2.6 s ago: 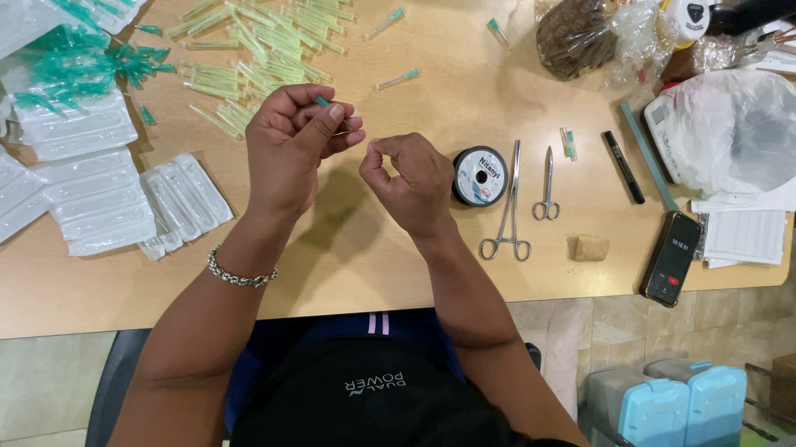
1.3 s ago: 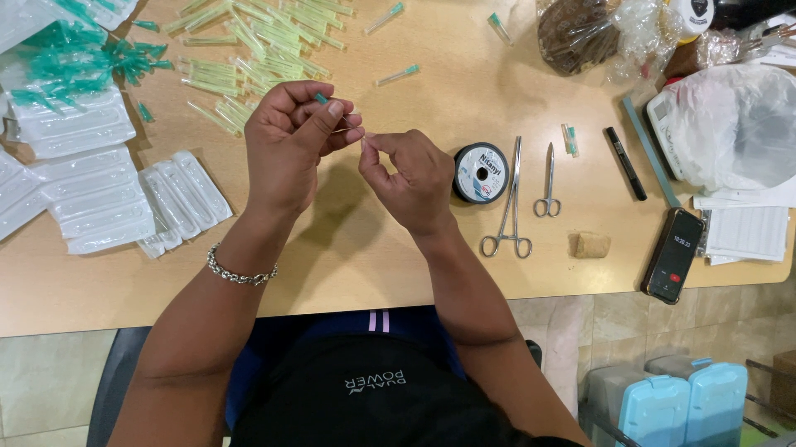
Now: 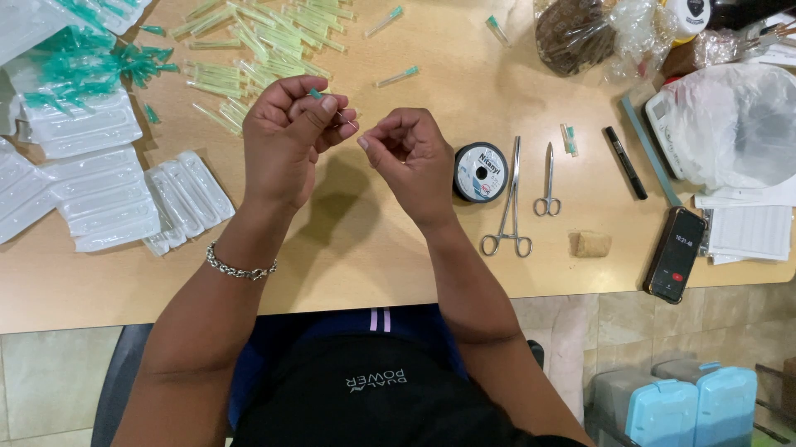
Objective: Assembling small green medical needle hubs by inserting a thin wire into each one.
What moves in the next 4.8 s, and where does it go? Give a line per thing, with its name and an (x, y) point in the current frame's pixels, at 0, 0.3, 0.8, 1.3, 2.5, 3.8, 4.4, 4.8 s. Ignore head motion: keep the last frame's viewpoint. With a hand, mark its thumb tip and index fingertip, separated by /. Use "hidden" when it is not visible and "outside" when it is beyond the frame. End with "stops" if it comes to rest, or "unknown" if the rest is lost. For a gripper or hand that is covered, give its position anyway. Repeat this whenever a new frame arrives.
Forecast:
needle with green hub: (321, 98) (323, 100) (314, 95) (355, 121) (370, 134) (383, 147) stops
left hand: (333, 101)/(324, 86) (335, 103)/(320, 82) (327, 97)/(310, 76) (367, 131)/(339, 78) (373, 145)/(371, 131) (385, 158)/(383, 145) stops
right hand: (365, 140)/(384, 131) (356, 148)/(382, 117) (359, 146)/(379, 120) (378, 135)/(379, 116) (439, 93)/(433, 92) (457, 89)/(457, 85) (398, 113)/(397, 112) (431, 96)/(428, 99)

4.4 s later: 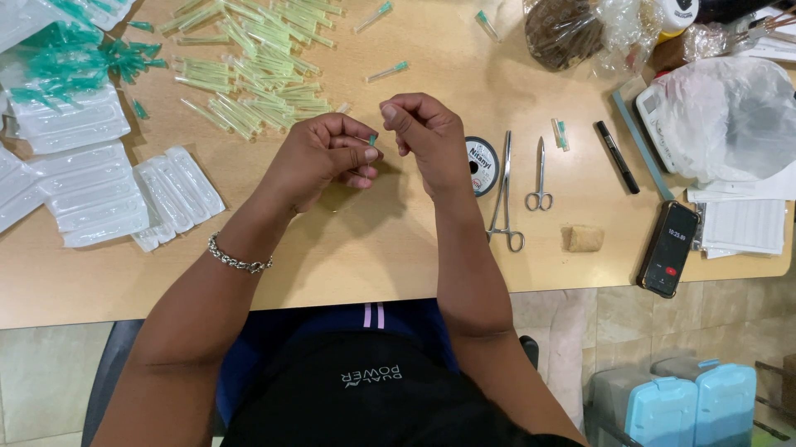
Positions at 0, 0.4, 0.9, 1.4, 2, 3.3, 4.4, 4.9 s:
left hand: (376, 155)/(371, 141) (375, 153)/(374, 139) (375, 153)/(374, 140) (376, 154)/(375, 140) (376, 155)/(375, 141) (377, 155)/(374, 142) (353, 120)/(349, 120) (354, 122)/(349, 119)
right hand: (386, 106)/(386, 106) (418, 89)/(416, 92) (420, 89)/(419, 93) (432, 86)/(432, 87) (436, 84)/(437, 86) (430, 87)/(432, 85) (493, 239)/(518, 216) (497, 242)/(521, 230)

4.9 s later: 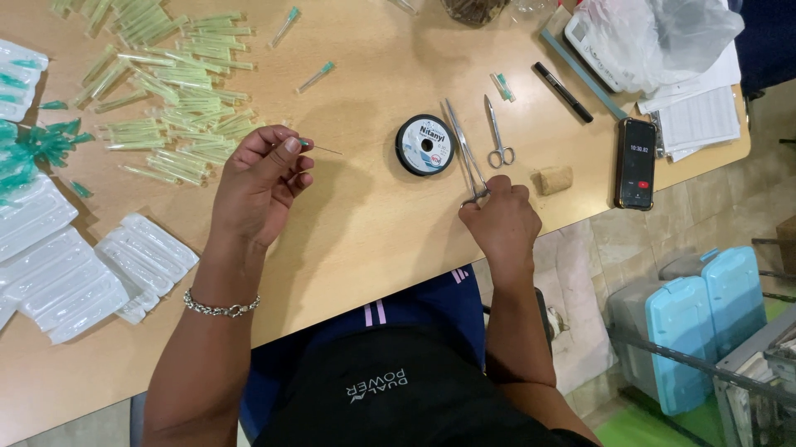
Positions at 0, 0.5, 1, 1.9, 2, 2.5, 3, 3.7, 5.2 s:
needle with green hub: (307, 144) (272, 124) (285, 128) (299, 130) (299, 131) (297, 133) (298, 133) hidden (270, 126)
long steel forceps: (465, 154) (441, 166) (321, 197) (322, 191) (321, 190) (321, 191) (322, 190) (322, 195) (345, 224)
left hand: (295, 140)/(290, 138) (259, 124)/(253, 124) (270, 128)/(265, 129) (291, 134)/(289, 128) (291, 134)/(290, 130) (289, 135)/(289, 132) (289, 136)/(291, 133) (294, 138)/(300, 140) (261, 125)/(271, 123)
right hand: (472, 210)/(492, 191) (408, 236)/(421, 207) (320, 274)/(323, 246) (310, 251)/(332, 250) (310, 251)/(333, 251) (314, 259)/(334, 250) (318, 258)/(337, 251) (323, 265)/(337, 263) (395, 247)/(384, 216)

